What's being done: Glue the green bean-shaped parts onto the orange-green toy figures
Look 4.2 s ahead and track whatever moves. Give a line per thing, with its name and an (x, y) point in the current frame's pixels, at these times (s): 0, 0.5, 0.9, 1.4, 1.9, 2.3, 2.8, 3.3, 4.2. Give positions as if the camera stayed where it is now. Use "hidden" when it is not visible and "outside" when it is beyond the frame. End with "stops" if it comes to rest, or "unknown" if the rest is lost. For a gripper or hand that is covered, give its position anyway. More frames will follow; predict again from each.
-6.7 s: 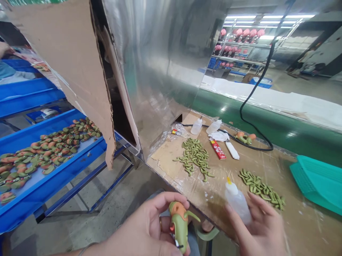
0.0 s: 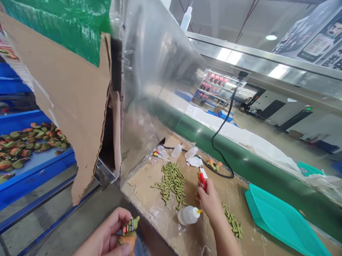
red lighter: (204, 201) (214, 224) (207, 221) (206, 220) (206, 219) (206, 219) (207, 218) (207, 219) (208, 215)

